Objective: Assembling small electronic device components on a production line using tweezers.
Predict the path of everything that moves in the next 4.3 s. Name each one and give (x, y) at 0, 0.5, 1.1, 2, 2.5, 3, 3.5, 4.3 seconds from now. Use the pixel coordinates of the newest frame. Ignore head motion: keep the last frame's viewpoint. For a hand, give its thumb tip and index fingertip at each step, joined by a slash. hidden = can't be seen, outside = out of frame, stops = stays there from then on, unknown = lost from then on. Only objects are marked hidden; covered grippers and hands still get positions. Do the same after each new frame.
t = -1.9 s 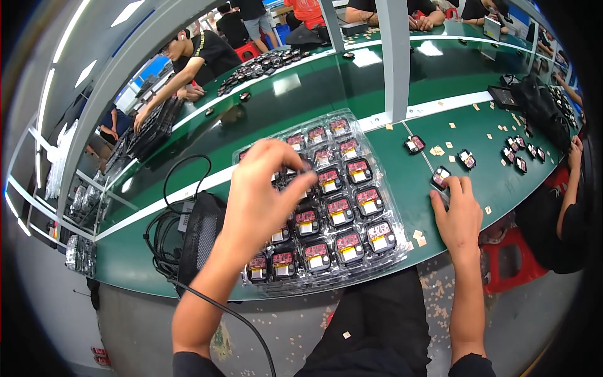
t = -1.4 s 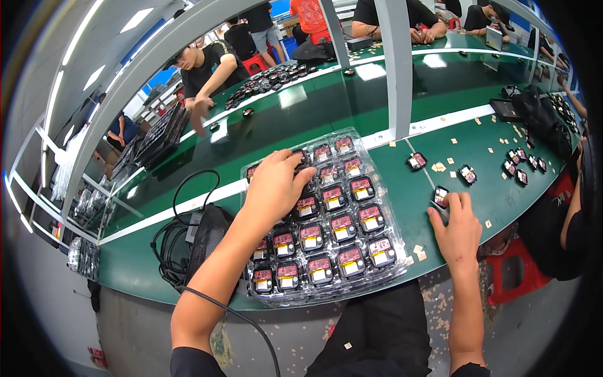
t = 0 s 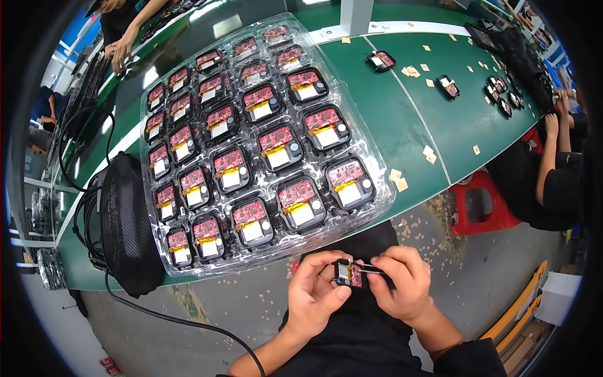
right hand: (362, 277)/(374, 261) (368, 272)/(371, 265) stops

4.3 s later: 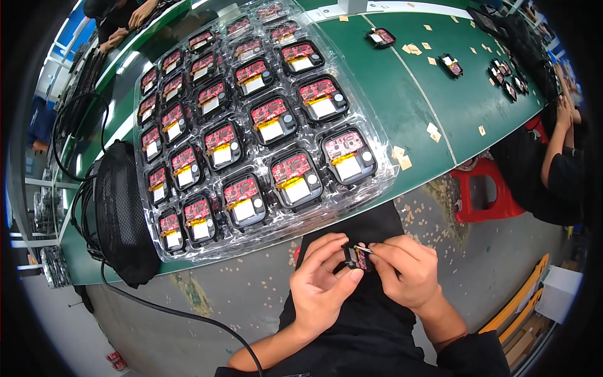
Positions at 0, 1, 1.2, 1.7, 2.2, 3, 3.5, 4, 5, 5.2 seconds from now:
black device with red circuit board: (356, 257) (233, 41) (240, 47) stops
black device with red circuit board: (451, 66) (451, 66) (451, 66) (450, 65) (436, 135) (353, 260) (362, 260) (364, 257) stops
metal tweezers: (367, 250) (422, 104) (421, 102) (453, 85) (457, 153) (370, 250) (372, 251) stops
left hand: (359, 272)/(345, 239) (247, 67)/(227, 54) (252, 60)/(240, 51) (262, 78)/(245, 56) (407, 312)/(413, 307) (346, 281)/(341, 238) (360, 281)/(351, 240) (367, 275)/(356, 237) stops
right hand: (374, 256)/(376, 246) (425, 110)/(426, 103) (424, 108)/(425, 102) (447, 83)/(455, 71) (435, 165)/(454, 139) (378, 255)/(382, 241) (382, 252)/(383, 248) (381, 253)/(384, 246) (385, 249)/(385, 242) (388, 250)/(386, 243)

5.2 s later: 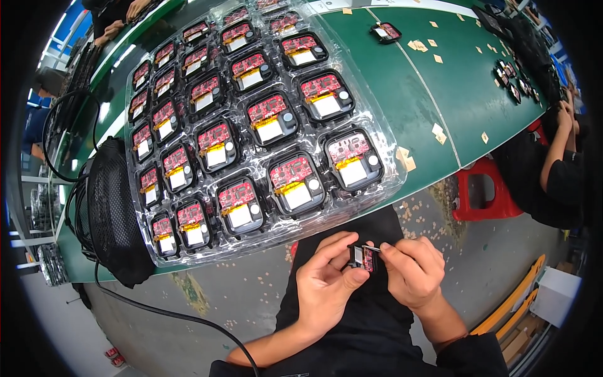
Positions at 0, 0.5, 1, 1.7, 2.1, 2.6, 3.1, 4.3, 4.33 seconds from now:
black device with red circuit board: (363, 258) (358, 327) (201, 13) (230, 19) stops
black device with red circuit board: (385, 32) (385, 32) (385, 32) (385, 32) (385, 32) (397, 57) (444, 141) (339, 255) (339, 256)
metal tweezers: (374, 249) (448, 213) (414, 105) (406, 83) (398, 60) (403, 78) (462, 164) (355, 249) (355, 249)
left hand: (366, 274)/(354, 235) (366, 337)/(356, 306) (232, 19)/(200, 17) (248, 28)/(237, 22) (385, 128)/(403, 94) (404, 346)/(415, 333) (394, 286)/(402, 278) (346, 275)/(333, 237) (346, 275)/(333, 238)
right hand: (387, 252)/(385, 245) (432, 207)/(442, 196) (423, 117)/(425, 105) (415, 96)/(418, 73) (395, 68)/(412, 27) (399, 78)/(414, 65) (441, 169)/(457, 141) (366, 256)/(368, 244) (366, 256)/(368, 244)

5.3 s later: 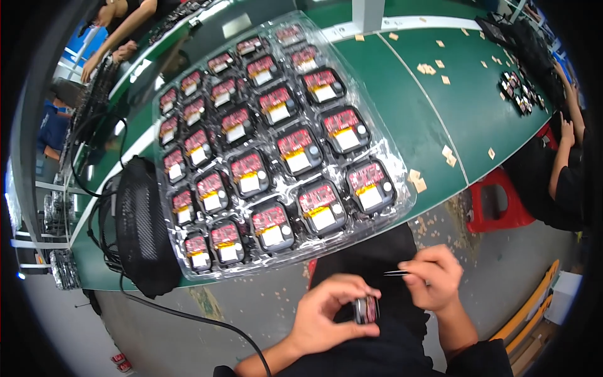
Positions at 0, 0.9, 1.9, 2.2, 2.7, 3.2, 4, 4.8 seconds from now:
black device with red circuit board: (366, 309) (296, 48) (301, 54) stops
black device with red circuit board: hidden hidden hidden hidden (421, 160) (421, 160) (369, 279) (362, 272)
black device with red circuit board: hidden hidden (491, 62) (491, 62) (463, 40) (441, 110) (442, 101) (442, 101)
bunch of black and red devices: (520, 91) (520, 91) (500, 91) (464, 91) (418, 97) stops
metal tweezers: (398, 273) (417, 124) (452, 96) (459, 91) hidden hidden (409, 303) (378, 266)
left hand: (373, 336)/(360, 292) (315, 66)/(290, 58) (395, 343)/(411, 332) (406, 331)/(421, 320) (402, 332)/(414, 322) (406, 325)/(415, 316) (377, 304)/(372, 256) (362, 289)/(353, 250)
right hand: (399, 275)/(403, 264) (428, 131)/(430, 125) (503, 80)/(496, 70) (461, 91)/(451, 72) (469, 48)/(467, 34) (456, 127)/(443, 100) (377, 300)/(396, 267) (395, 273)/(394, 263)

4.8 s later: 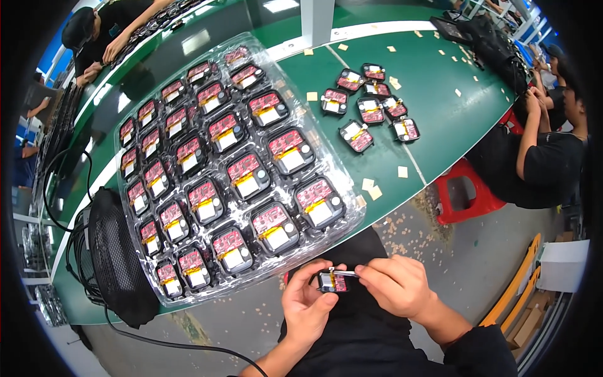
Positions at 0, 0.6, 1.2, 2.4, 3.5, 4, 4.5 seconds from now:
black device with red circuit board: (333, 281) (341, 282) (342, 282) (352, 331) (230, 55) stops
metal tweezers: (347, 273) (351, 272) (355, 272) (427, 194) hidden hidden hidden
left hand: (334, 297)/(319, 261) (344, 297)/(332, 262) (343, 298)/(332, 262) (364, 357)/(343, 323) (286, 159)/(267, 103) (253, 360)/(254, 355) (92, 299)/(96, 305)
right hand: (365, 278)/(361, 269) (364, 276)/(362, 268) (367, 274)/(366, 269) (417, 200)/(423, 184) (376, 155)/(385, 129) (412, 167)/(408, 148) (397, 115)/(374, 83)

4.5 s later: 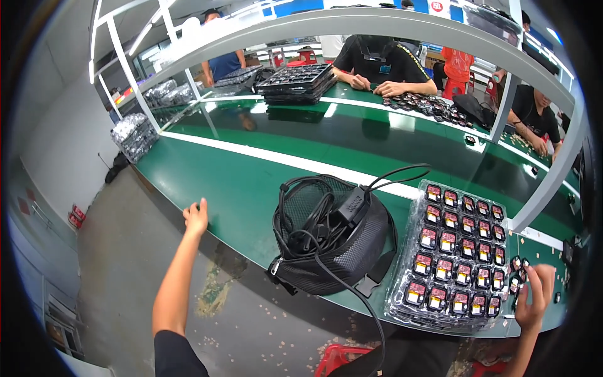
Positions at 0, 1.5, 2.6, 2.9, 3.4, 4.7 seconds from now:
right hand: (527, 287)/(532, 270) (192, 23)/(193, 12) outside outside (222, 14)/(230, 4) unknown

